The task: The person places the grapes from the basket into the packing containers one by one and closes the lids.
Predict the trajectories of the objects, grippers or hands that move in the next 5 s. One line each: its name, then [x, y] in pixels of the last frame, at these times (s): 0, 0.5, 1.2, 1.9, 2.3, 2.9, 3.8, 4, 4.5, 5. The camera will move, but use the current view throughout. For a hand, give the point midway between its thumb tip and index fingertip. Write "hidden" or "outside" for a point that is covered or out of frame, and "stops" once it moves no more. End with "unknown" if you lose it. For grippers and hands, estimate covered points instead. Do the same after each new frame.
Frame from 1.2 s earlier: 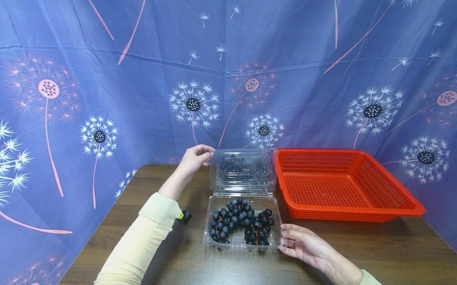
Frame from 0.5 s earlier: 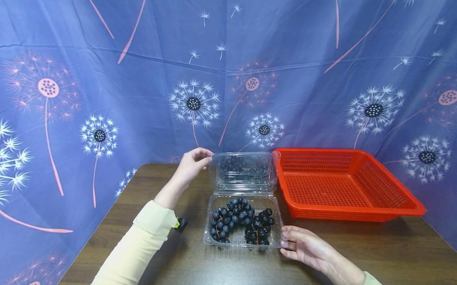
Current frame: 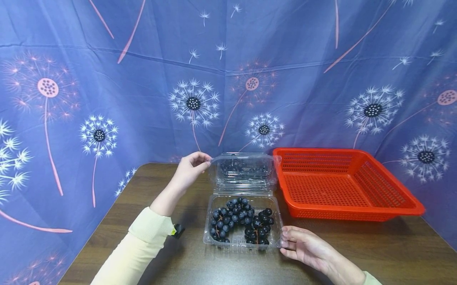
left hand: [214, 162] [213, 169] [213, 177] [214, 182] [214, 187] [213, 197] [213, 211] [214, 212] [215, 217] [216, 225]

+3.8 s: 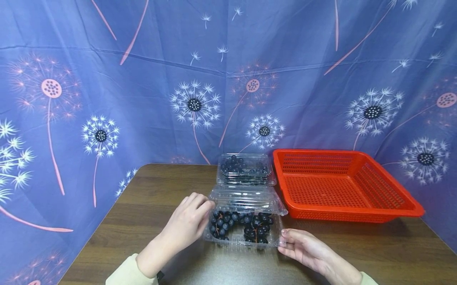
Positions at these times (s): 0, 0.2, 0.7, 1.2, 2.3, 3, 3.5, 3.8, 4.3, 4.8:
left hand: [214, 211] [214, 212] [215, 217] [216, 225] [215, 235] [215, 238] [211, 224] [210, 222] [214, 226] [215, 228]

